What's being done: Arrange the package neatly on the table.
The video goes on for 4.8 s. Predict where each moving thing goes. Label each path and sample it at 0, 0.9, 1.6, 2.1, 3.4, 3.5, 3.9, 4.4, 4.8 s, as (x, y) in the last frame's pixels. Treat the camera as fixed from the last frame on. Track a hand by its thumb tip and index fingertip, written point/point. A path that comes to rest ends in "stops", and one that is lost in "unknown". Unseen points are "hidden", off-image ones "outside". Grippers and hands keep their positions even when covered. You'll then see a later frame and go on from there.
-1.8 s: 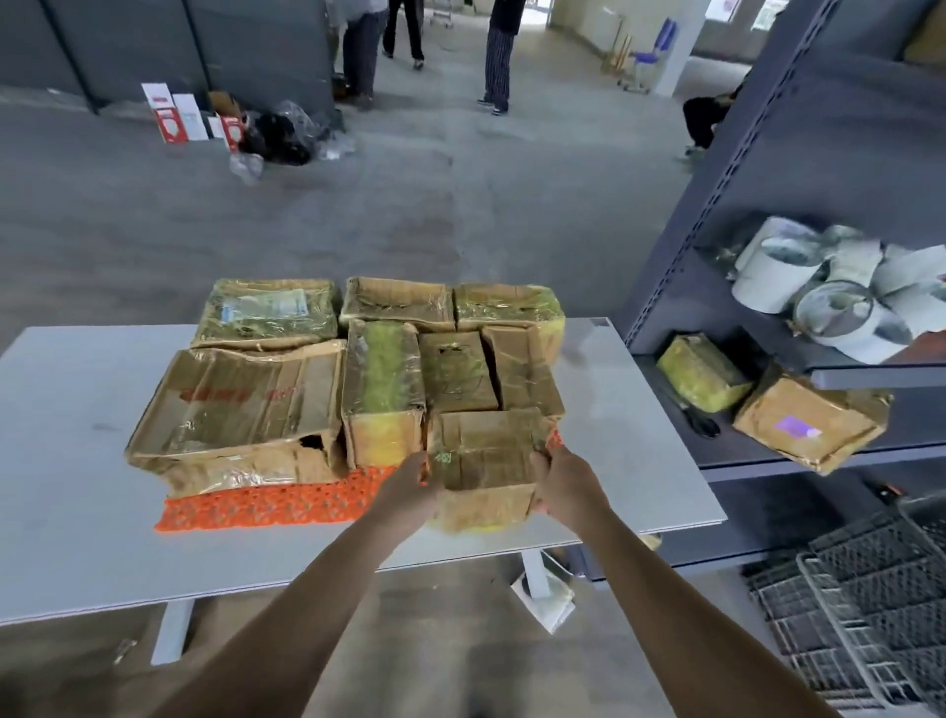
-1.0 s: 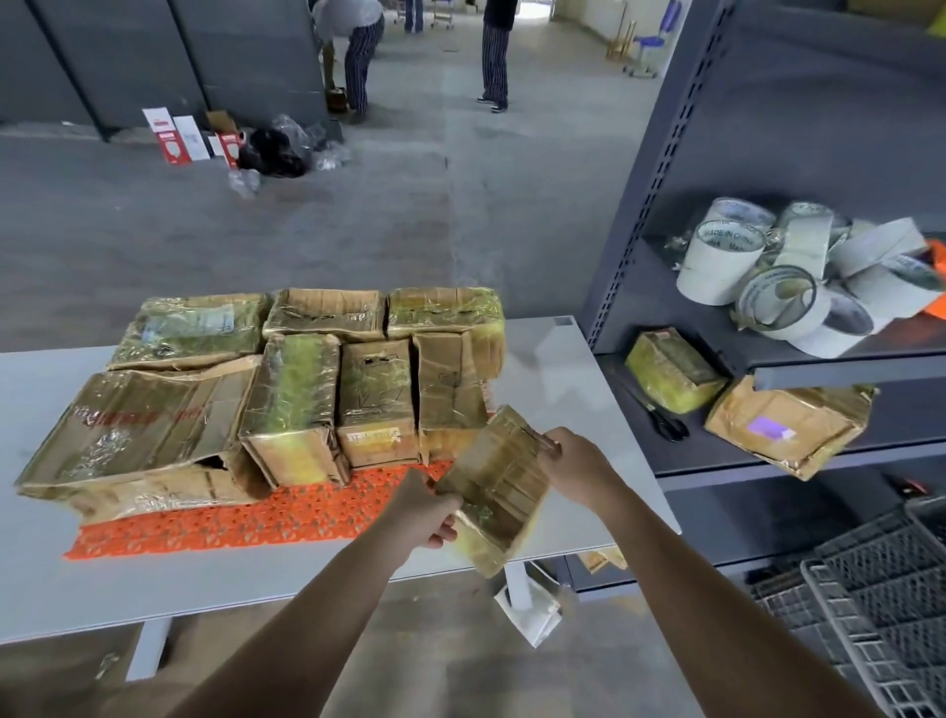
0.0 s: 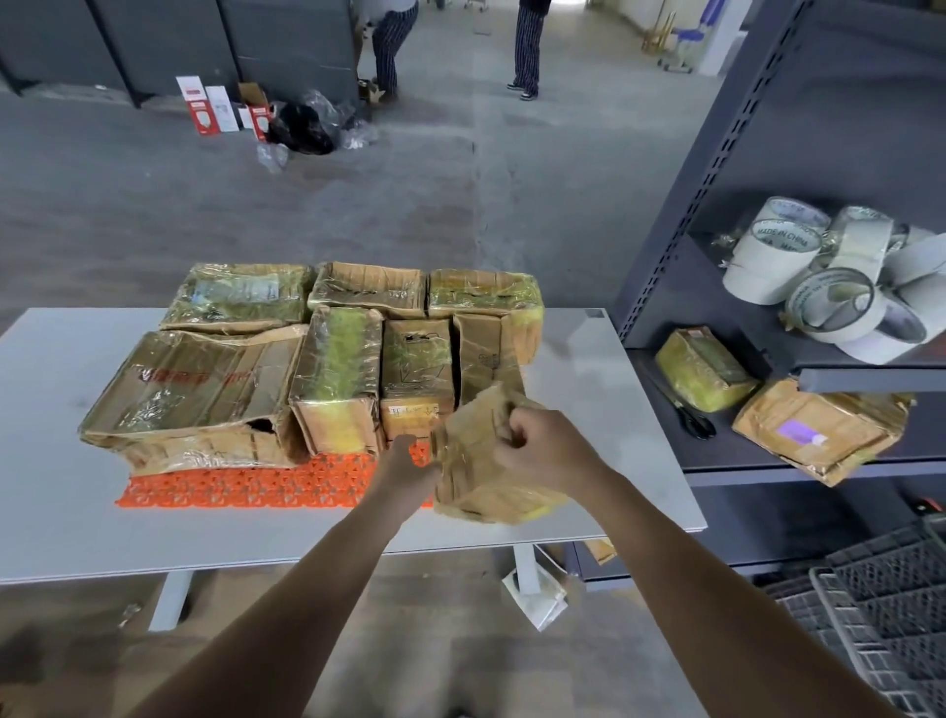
small brown taped box with white label: (491, 456) (470, 454) (465, 504) (454, 491) (482, 455) (482, 455) (480, 456) (493, 452) (493, 452)
left hand: (436, 462)/(417, 436) (401, 460)/(418, 462) (412, 453)/(417, 466) (395, 430)/(401, 449) (433, 455)/(438, 437) (433, 450)/(430, 433) (425, 441)/(412, 427) (307, 471)/(292, 463) outside
right hand: (497, 441)/(525, 449) (525, 425)/(534, 429) (499, 422)/(506, 439) (496, 420)/(498, 435) (519, 434)/(532, 430) (513, 429)/(533, 413) (519, 419)/(535, 399) (366, 429)/(368, 403) outside

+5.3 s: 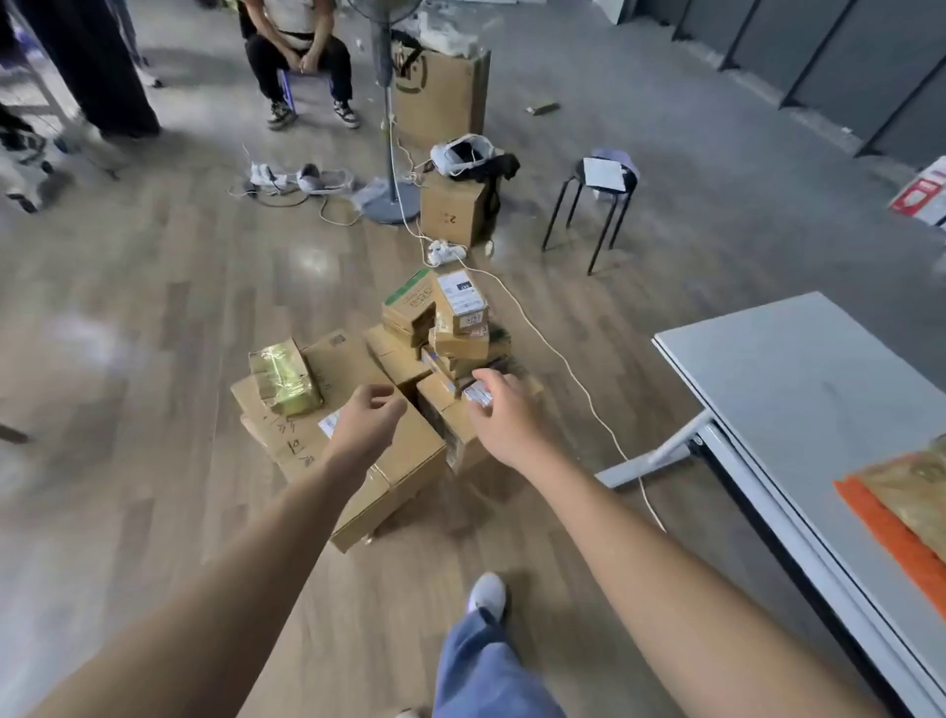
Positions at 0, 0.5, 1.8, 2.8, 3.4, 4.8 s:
oblong brown box with yellow-taped side: (285, 376) (285, 376) (355, 342) (855, 584) outside outside
left hand: (399, 400)/(396, 391) (287, 332)/(277, 335) (312, 348)/(334, 350) (797, 528)/(875, 515) outside outside
right hand: (472, 399)/(472, 372) (350, 330)/(346, 317) (348, 324)/(370, 320) outside outside outside

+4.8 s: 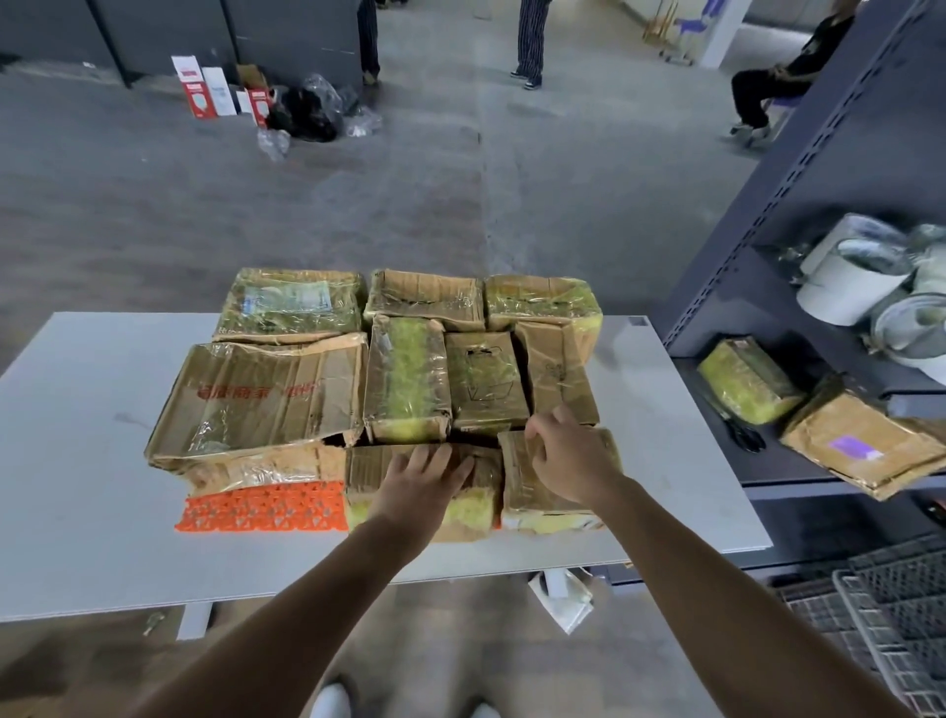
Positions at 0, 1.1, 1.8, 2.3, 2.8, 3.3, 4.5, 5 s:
left hand: (413, 533)/(449, 481) (428, 498)/(461, 437) (433, 499)/(463, 430) (391, 528)/(427, 460) (439, 456)/(426, 416) (435, 454)/(429, 421) (163, 423)/(172, 424) (167, 389)/(155, 413)
right hand: (540, 446)/(529, 437) (546, 450)/(532, 438) (547, 453)/(532, 437) (547, 453)/(532, 431) (546, 424)/(549, 393) (536, 428)/(544, 397) (310, 402)/(314, 383) (320, 358)/(325, 360)

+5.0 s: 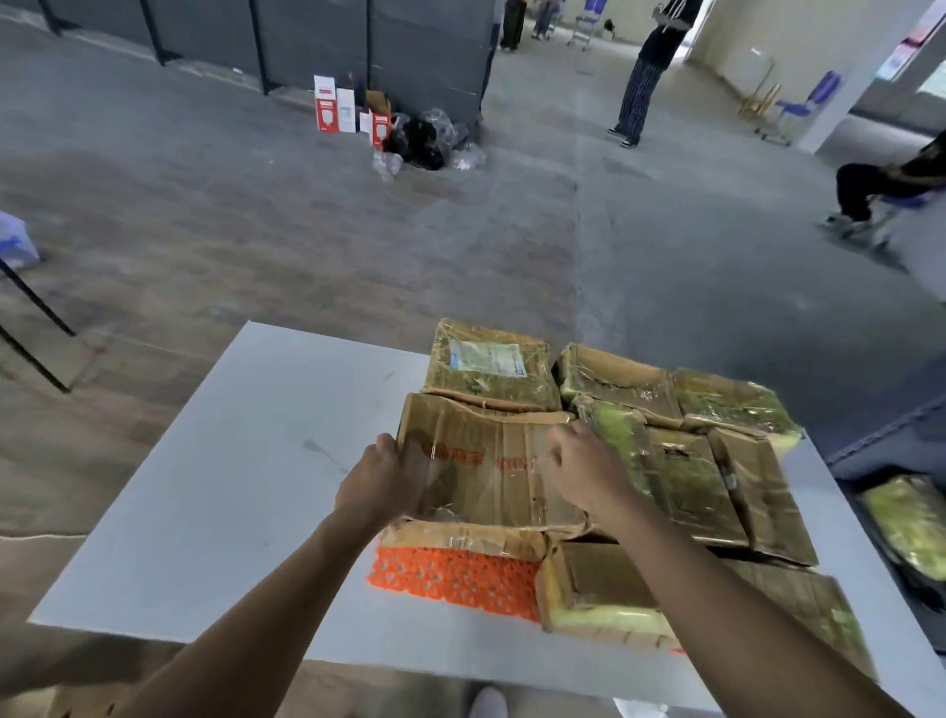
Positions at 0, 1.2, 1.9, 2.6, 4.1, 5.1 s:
small taped brown box with torn hole: (692, 489) (692, 489) (692, 489) (692, 489) (714, 490) (740, 486)
narrow plain brown box: (761, 494) (761, 494) (761, 494) (761, 494) (812, 506) (806, 493)
left hand: (413, 449)/(400, 471) (464, 376)/(461, 348) (648, 437)/(623, 386) (646, 441)/(619, 387) (731, 462)/(722, 450) (703, 474)/(689, 446)
right hand: (554, 443)/(551, 443) (580, 387)/(583, 370) (730, 425)/(731, 406) (782, 444)/(795, 419) (791, 448)/(785, 454) (761, 442)/(767, 462)

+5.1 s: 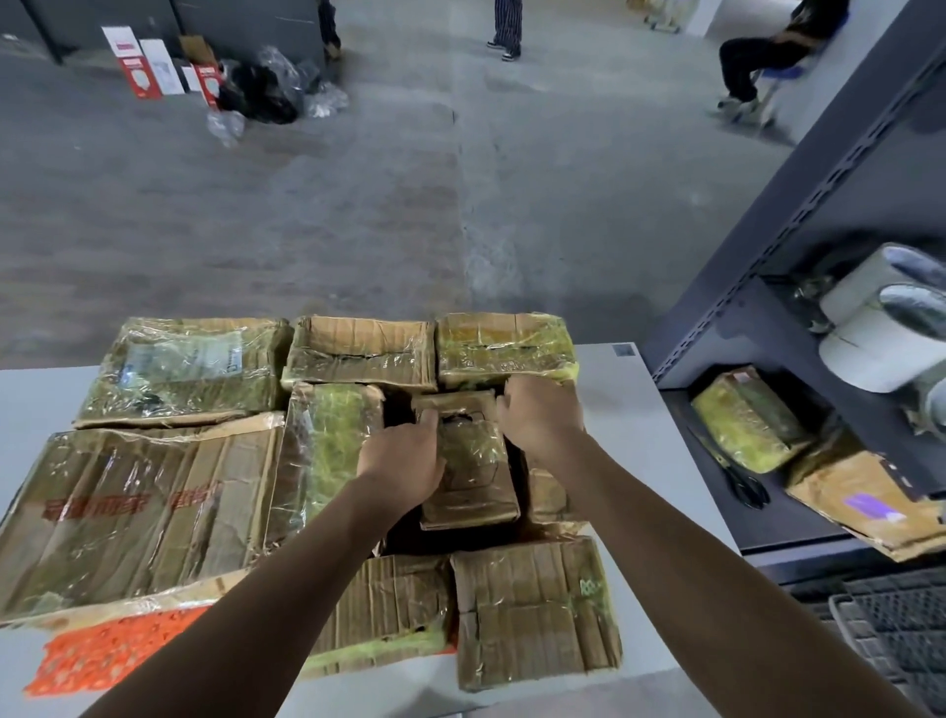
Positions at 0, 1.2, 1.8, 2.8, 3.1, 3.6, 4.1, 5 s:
long box with green-yellow tape stripe: (325, 459) (335, 477) (363, 465) (357, 474) (352, 465) (324, 466) (362, 467) (326, 463)
small taped brown box with torn hole: (466, 459) (454, 467) (432, 458) (432, 458) (445, 463) (458, 459) (456, 456) (464, 458)
large crumpled box with red print: (140, 518) (140, 518) (140, 518) (111, 517) stops
left hand: (439, 449)/(429, 416) (340, 438)/(337, 408) (313, 456)/(328, 445) (244, 437)/(262, 423) (383, 474)/(408, 436) (355, 467)/(384, 459) (336, 457)/(333, 424) (380, 456)/(392, 429)
right hand: (510, 392)/(518, 414) (389, 414)/(404, 421) (397, 427)/(418, 444) (342, 407)/(341, 415) (468, 420)/(471, 417) (491, 436)/(495, 452) (393, 432)/(410, 452) (504, 429)/(503, 421)

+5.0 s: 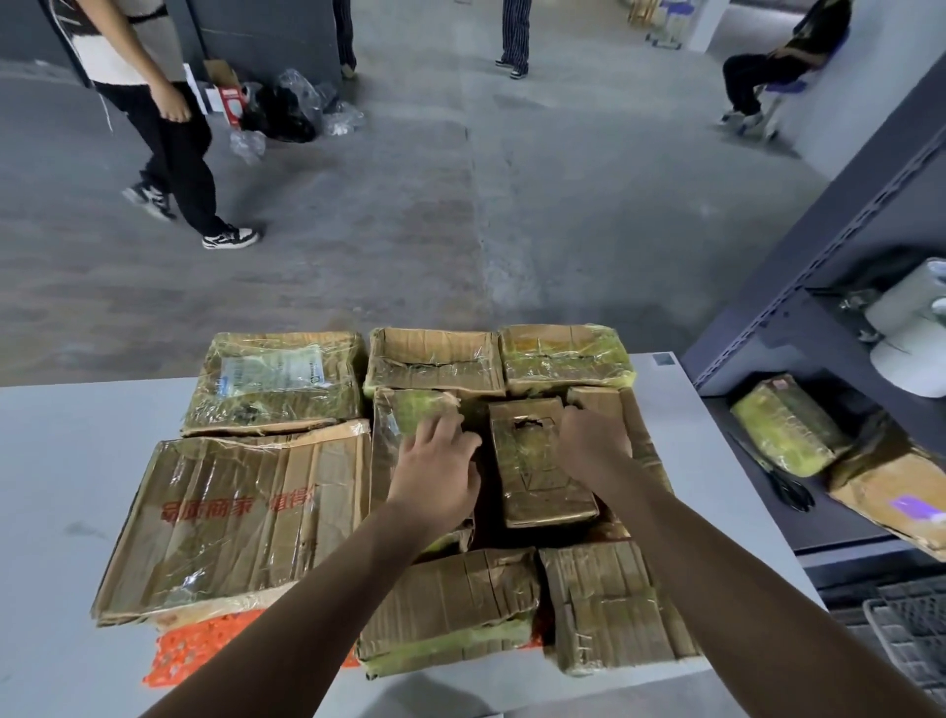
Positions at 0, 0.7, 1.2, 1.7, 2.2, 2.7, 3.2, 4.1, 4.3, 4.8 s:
long box with green-yellow tape stripe: (420, 466) (418, 466) (415, 465) (414, 463) (414, 464) (412, 463) (416, 466) (435, 473) (440, 472) (455, 472)
small taped brown box with torn hole: (540, 462) (521, 467) (529, 465) (515, 469) (519, 467) (521, 469) (537, 463) (542, 461) stops
left hand: (471, 459)/(477, 435) (464, 466)/(471, 441) (470, 472)/(487, 436) (475, 477)/(477, 467) (483, 488)/(466, 476) (485, 479)/(470, 454) (484, 467)/(479, 443) (395, 439)/(386, 442) (405, 452)/(404, 433) (412, 454)/(417, 427)
right hand: (576, 435)/(572, 427) (537, 437)/(539, 442) (526, 425)/(525, 430) (565, 451)/(557, 415) (570, 459)/(565, 462) (506, 415)/(515, 433) (571, 440)/(570, 445) (521, 428)/(520, 423) (523, 430)/(519, 420) (526, 438)/(518, 421)

